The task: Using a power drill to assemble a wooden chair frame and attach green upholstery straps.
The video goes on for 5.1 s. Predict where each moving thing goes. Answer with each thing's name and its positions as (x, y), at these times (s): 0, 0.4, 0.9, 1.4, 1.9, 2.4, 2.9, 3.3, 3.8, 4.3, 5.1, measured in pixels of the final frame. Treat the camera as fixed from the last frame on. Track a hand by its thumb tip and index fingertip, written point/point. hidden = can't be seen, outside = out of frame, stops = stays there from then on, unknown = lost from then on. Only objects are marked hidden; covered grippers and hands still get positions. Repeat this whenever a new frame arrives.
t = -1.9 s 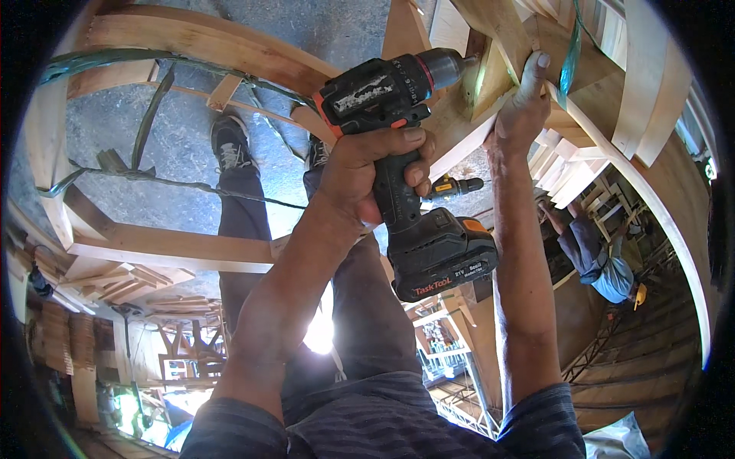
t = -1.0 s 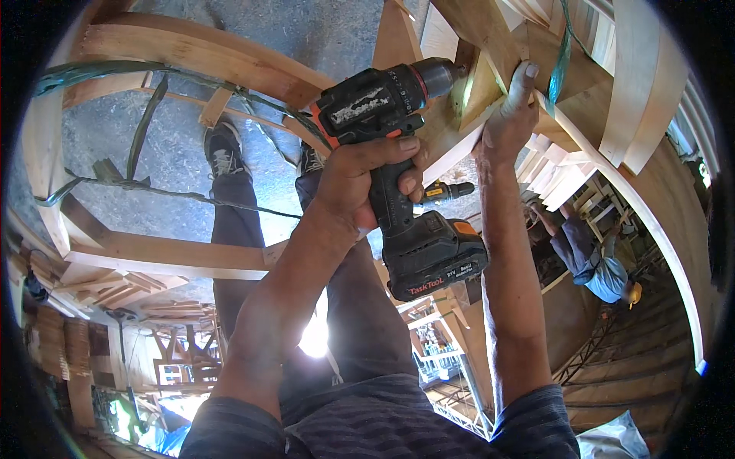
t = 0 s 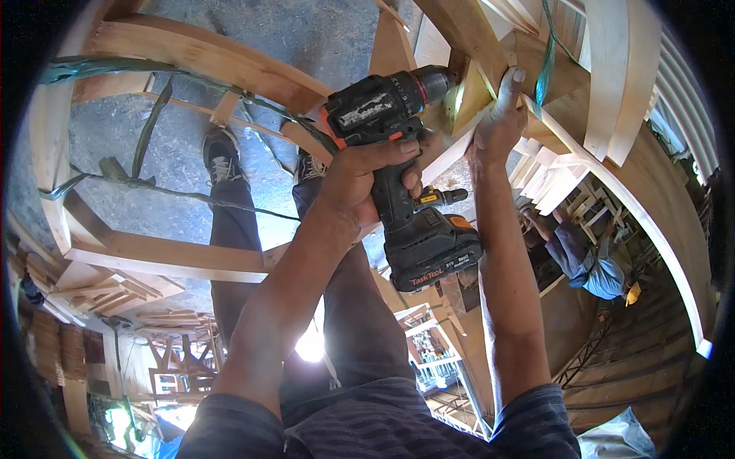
black and orange cordless drill: (380, 130) (378, 130) (224, 256) (196, 275) (221, 213) (246, 206) (253, 201) (257, 199) (253, 200) (255, 201) (259, 202)
left hand: (408, 149)/(412, 131) (399, 145)/(408, 131) (266, 304)/(267, 246) (211, 327)/(203, 271) (233, 250)/(218, 240) (254, 233)/(227, 227) (264, 229)/(235, 220) (251, 237)/(227, 222) (223, 225)/(223, 218) (225, 223)/(224, 216) (231, 225)/(226, 213)
right hand: (516, 74)/(493, 72) (516, 70)/(488, 78) (509, 66)/(493, 64) (355, 205)/(378, 172) (201, 170)/(212, 185) (227, 173)/(248, 189) (235, 166)/(251, 183) (231, 162)/(244, 183) (235, 162)/(245, 181) (237, 154)/(247, 178) (235, 162)/(244, 173)

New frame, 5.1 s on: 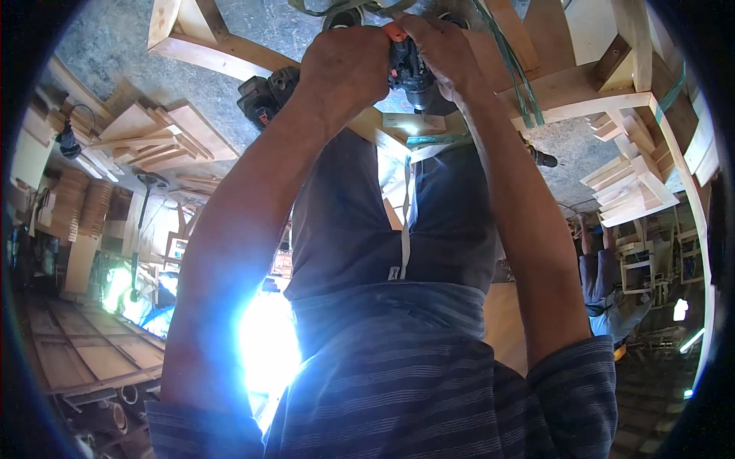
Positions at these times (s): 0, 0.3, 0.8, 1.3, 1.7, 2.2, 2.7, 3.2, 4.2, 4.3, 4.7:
black and orange cordless drill: (405, 63) (400, 61) (416, 59) (412, 61) (413, 67) (412, 74) (412, 74) (390, 46) (419, 56) stops
left hand: (366, 73)/(364, 60) (361, 70)/(360, 66) (378, 63)/(376, 55) (375, 69)/(372, 62) (375, 76)/(371, 71) (377, 80)/(374, 78) (377, 83)/(372, 79) (349, 61)/(346, 53) (379, 57)/(385, 33) stops
right hand: (402, 18)/(397, 34) (391, 28)/(394, 34) (426, 15)/(407, 27) (418, 22)/(400, 33) (418, 31)/(398, 34) (423, 37)/(403, 38) (421, 39)/(403, 40) (394, 1)/(384, 14) (453, 25)/(429, 20) (454, 24)/(431, 20) (447, 27)/(426, 20)

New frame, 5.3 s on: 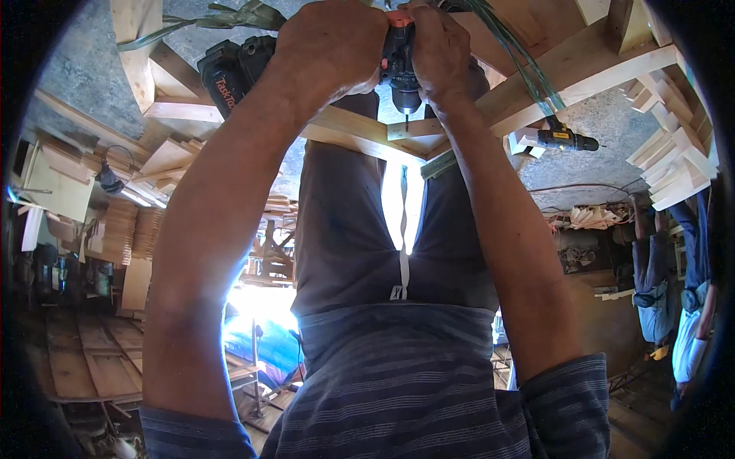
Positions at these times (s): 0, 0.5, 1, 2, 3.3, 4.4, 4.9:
black and orange cordless drill: (399, 55) (378, 60) (379, 61) (402, 63) (398, 79) (397, 72) (302, 108)
left hand: (354, 71)/(357, 44) (339, 83)/(335, 57) (338, 85)/(331, 62) (358, 72)/(354, 53) (354, 81)/(353, 77) (357, 83)/(352, 81) (345, 177)/(334, 111)
right hand: (413, 7)/(398, 16) (380, 13)/(369, 20) (380, 16)/(368, 22) (422, 18)/(401, 17) (409, 38)/(390, 40) (410, 40)/(394, 48) (282, 116)/(306, 93)

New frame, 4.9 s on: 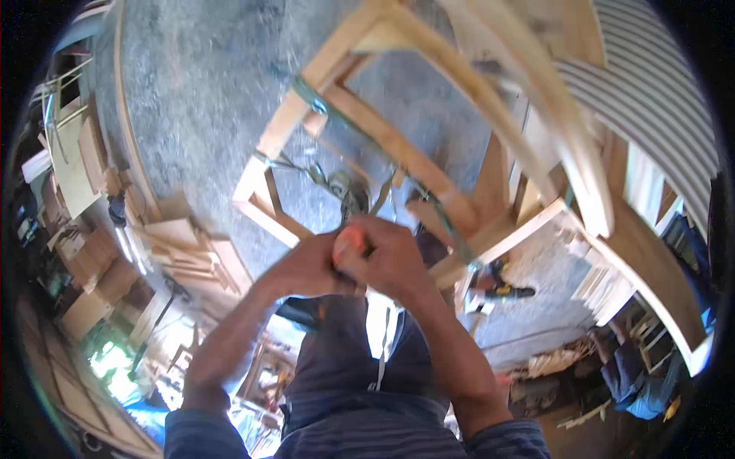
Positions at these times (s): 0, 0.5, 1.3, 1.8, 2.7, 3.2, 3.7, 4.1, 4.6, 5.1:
black and orange cordless drill: (348, 250) (379, 201) (399, 131) (402, 131) (401, 129) (400, 122) (399, 117) (400, 112) stops
left hand: (358, 290)/(357, 256) (376, 202)/(398, 183) (410, 130)/(416, 105) (414, 130)/(415, 104) (408, 130)/(410, 102) (411, 125)/(415, 99) (408, 120)/(412, 91) (408, 116)/(416, 96) (407, 114)/(414, 85) (407, 109)/(417, 87)
right hand: (346, 251)/(354, 244) (419, 78)/(422, 52) (422, 76)/(472, 57) (423, 73)/(474, 61) (449, 70)/(475, 66) (456, 46)/(464, 60) (462, 49)/(466, 58) (467, 51)/(469, 58) stops

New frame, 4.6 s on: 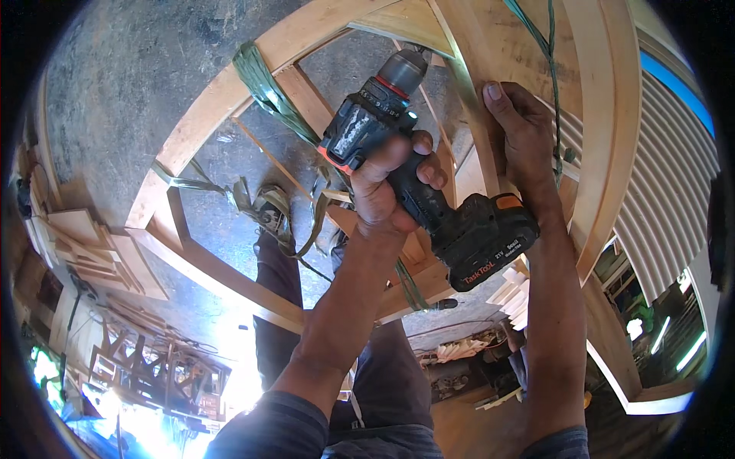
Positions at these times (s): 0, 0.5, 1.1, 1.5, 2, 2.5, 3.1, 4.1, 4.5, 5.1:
black and orange cordless drill: (382, 135) (383, 135) (387, 132) (371, 165) (372, 290) (372, 180) (360, 163) (360, 162) (362, 156) (361, 142)
left hand: (394, 147)/(405, 105) (396, 140)/(412, 110) (395, 134)/(410, 116) (378, 171)/(396, 142) (378, 277)/(379, 221) (340, 183)/(386, 127) (323, 160)/(374, 98) (327, 160)/(375, 92) (325, 154)/(376, 88) (326, 144)/(376, 76)
right hand: (489, 89)/(481, 94) (489, 87)/(484, 96) (490, 84)/(484, 90) (487, 85)/(477, 87) (512, 217)/(464, 183) (378, 177)/(375, 137) (368, 160)/(365, 111) (377, 152)/(380, 126) (378, 148)/(381, 120) (380, 135)/(377, 106)

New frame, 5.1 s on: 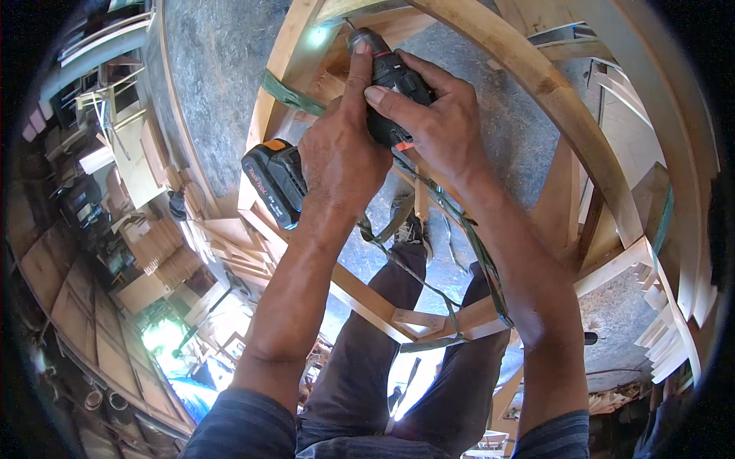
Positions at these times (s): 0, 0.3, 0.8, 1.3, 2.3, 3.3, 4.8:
black and orange cordless drill: (385, 112) (384, 112) (381, 102) (376, 89) (281, 409) (309, 156) (315, 163)
left hand: (369, 126)/(364, 53) (368, 125)/(362, 52) (378, 114)/(352, 42) (377, 104)/(350, 30) (280, 409)/(290, 379) (293, 139)/(301, 131) (306, 146)/(304, 135)
right hand: (379, 96)/(384, 76) (378, 97)/(384, 71) (375, 87)/(379, 63) (371, 73)/(376, 48) (275, 422)/(272, 392) (344, 146)/(340, 136) (354, 151)/(350, 137)

